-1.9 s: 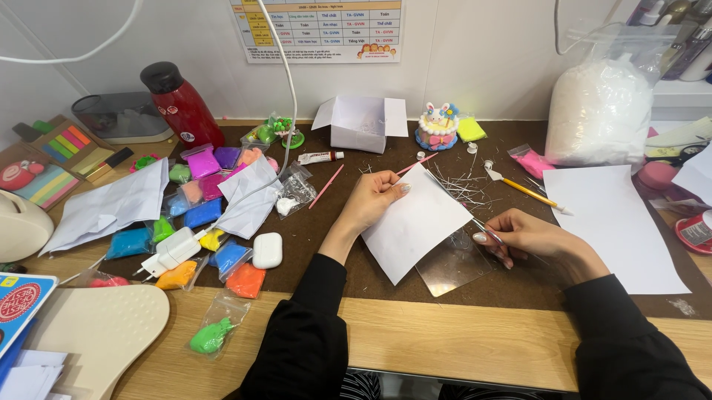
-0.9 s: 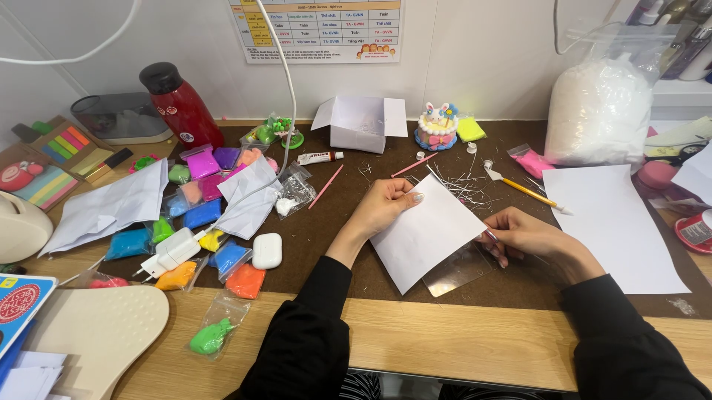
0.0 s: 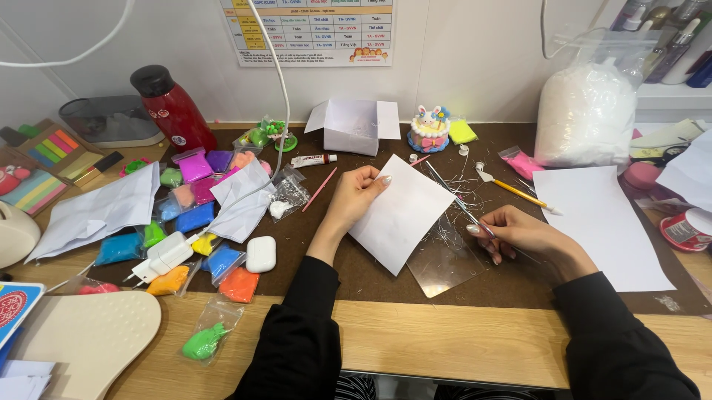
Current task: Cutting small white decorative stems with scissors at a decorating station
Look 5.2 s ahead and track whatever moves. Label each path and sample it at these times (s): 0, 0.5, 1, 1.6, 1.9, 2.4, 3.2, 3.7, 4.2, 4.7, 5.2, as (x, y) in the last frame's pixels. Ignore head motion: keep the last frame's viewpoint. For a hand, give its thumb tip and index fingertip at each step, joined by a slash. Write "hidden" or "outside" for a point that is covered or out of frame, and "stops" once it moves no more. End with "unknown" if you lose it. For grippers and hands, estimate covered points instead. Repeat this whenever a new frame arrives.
small white paper sheet: (400, 214) (400, 215) (399, 215) (399, 215) (398, 215) (393, 214) (394, 216) (398, 219) (398, 218) (404, 225) (411, 229)
left hand: (388, 180)/(388, 185) (388, 180)/(388, 185) (387, 181)/(387, 185) (386, 181)/(387, 185) (386, 181)/(385, 186) (382, 180)/(382, 186) (384, 183)/(383, 188) (389, 186)/(388, 190) (389, 185)/(388, 190) (397, 192)/(395, 195) (406, 195)/(405, 198)
right hand: (468, 231)/(488, 246) (471, 232)/(490, 246) (471, 230)/(489, 244) (469, 236)/(489, 249) (471, 236)/(490, 250) (484, 237)/(504, 256) (480, 242)/(506, 257) (476, 241)/(500, 257) (476, 244)/(500, 257) (471, 242)/(492, 255) (465, 239)/(486, 253)

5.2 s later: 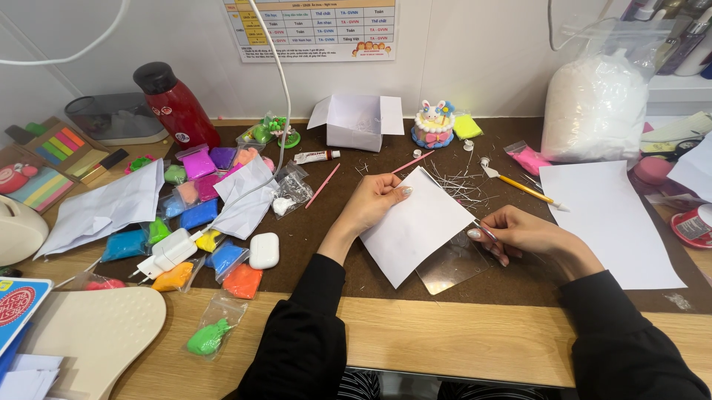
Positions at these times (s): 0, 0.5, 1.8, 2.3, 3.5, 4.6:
small white paper sheet: (415, 226) (419, 230) (396, 212) (396, 213) (411, 222) (423, 233)
left hand: (409, 191)/(408, 194) (413, 195)/(411, 198) (387, 178)/(387, 183) (387, 178)/(387, 182) (405, 187)/(403, 191) (419, 198)/(417, 200)
right hand: (469, 236)/(491, 250) (469, 230)/(485, 247) (485, 236)/(508, 254) (482, 240)/(509, 254) (473, 237)/(496, 250) (473, 229)/(492, 248)

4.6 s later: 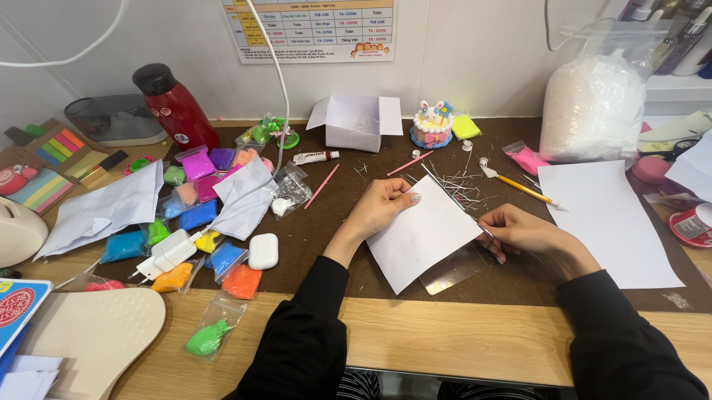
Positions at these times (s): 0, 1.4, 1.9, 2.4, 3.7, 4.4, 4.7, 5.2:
small white paper sheet: (422, 233) (397, 213) (408, 219) (413, 224) (425, 239) (400, 213) stops
left hand: (418, 198)/(416, 200) (388, 178)/(387, 183) (400, 184)/(399, 188) (407, 188)/(405, 192) (419, 202)/(417, 204) (393, 176)/(385, 185) stops
right hand: (472, 229)/(490, 248) (482, 240)/(507, 253) (480, 238)/(504, 252) (476, 238)/(498, 252) (469, 228)/(487, 248) (490, 238)/(514, 250) (485, 236)/(514, 252) (484, 240)/(514, 250)

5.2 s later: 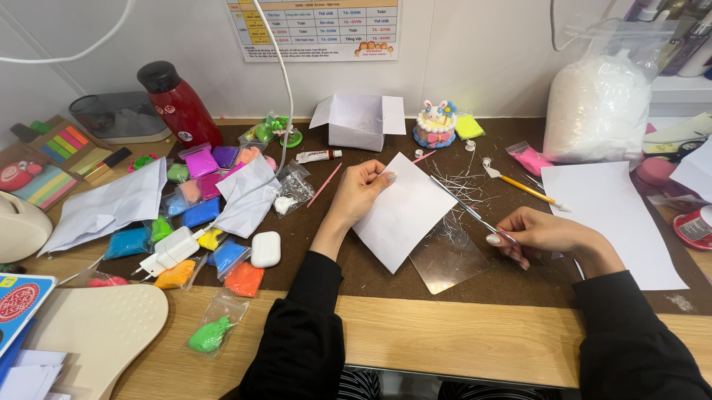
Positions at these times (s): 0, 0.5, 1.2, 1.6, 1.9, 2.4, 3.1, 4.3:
small white paper sheet: (403, 212) (412, 219) (422, 225) (426, 230) (432, 238) (406, 215) (403, 213) (418, 223)
left hand: (396, 175)/(388, 184) (406, 180)/(399, 190) (415, 188)/(412, 192) (419, 193)/(418, 196) (425, 200)/(423, 202) (399, 177)/(393, 186) (395, 175)/(388, 186) (413, 185)/(402, 193)
right hand: (487, 241)/(517, 252) (482, 240)/(507, 252) (475, 237)/(498, 251) (476, 238)/(496, 250) (476, 231)/(495, 249) (495, 229)/(517, 247) (490, 240)/(518, 253) (483, 240)/(510, 251)

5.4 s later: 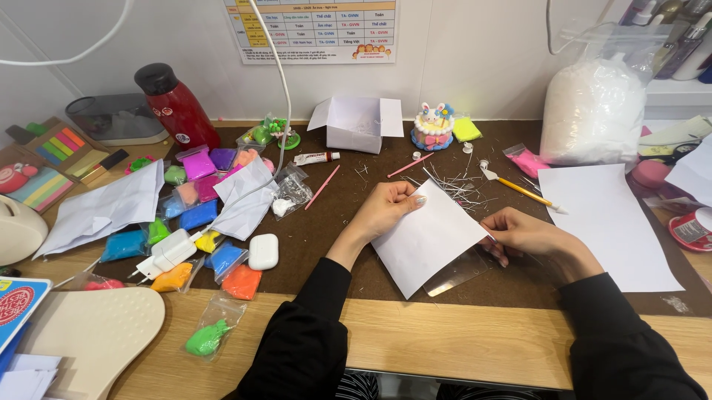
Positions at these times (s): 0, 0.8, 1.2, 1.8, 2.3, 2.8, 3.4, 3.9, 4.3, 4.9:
small white paper sheet: (427, 237) (333, 195) (326, 206) stops
pink-handled scissors: (477, 222) (551, 179) (560, 191) (551, 204) stops
yellow sculpting tool with white tips: (524, 191) (524, 191) (524, 191) (514, 185) (510, 162) (533, 162) (497, 206) (492, 209) (490, 231) (486, 216)
left hand: (420, 200)/(417, 203) (319, 169)/(310, 161) (373, 175)/(362, 158) (425, 197)/(424, 195) (410, 190)/(414, 177) (413, 196)/(414, 192) (411, 191)/(415, 193) (416, 182)/(415, 190) (416, 190)/(422, 187) (430, 187)/(433, 184)
right hand: (474, 236)/(493, 252) (557, 196)/(573, 202) (575, 217)/(596, 221) (518, 193)/(519, 179) (518, 162)/(513, 148) (542, 168)/(537, 151) (492, 201)/(483, 198) (481, 201)/(469, 198) (474, 220)/(464, 220) (472, 205)/(456, 178)

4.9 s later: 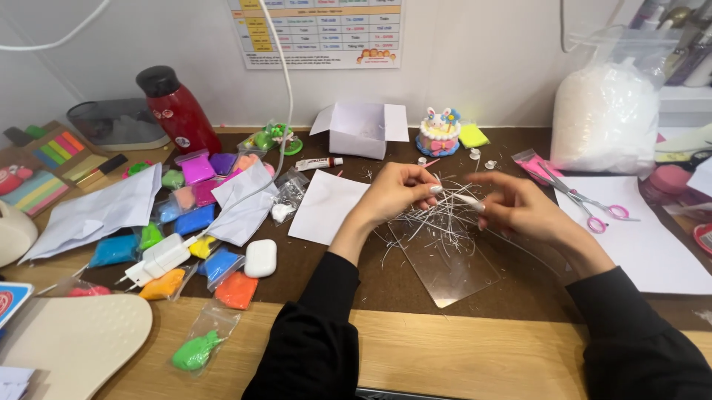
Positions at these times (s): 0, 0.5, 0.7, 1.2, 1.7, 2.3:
thin white paper strip: (454, 190) (467, 169) (479, 166) (482, 167) (477, 167) (449, 189)
left hand: (436, 190)/(440, 187) (450, 187)/(445, 154) (467, 202)/(474, 187) (465, 199)/(470, 202) (459, 196)/(463, 197) (445, 194)/(445, 204)
right hand: (482, 209)/(464, 181) (476, 196)/(458, 188) (485, 183)/(465, 178) (487, 179)/(467, 174) (484, 181)/(464, 170) (465, 196)/(451, 178)

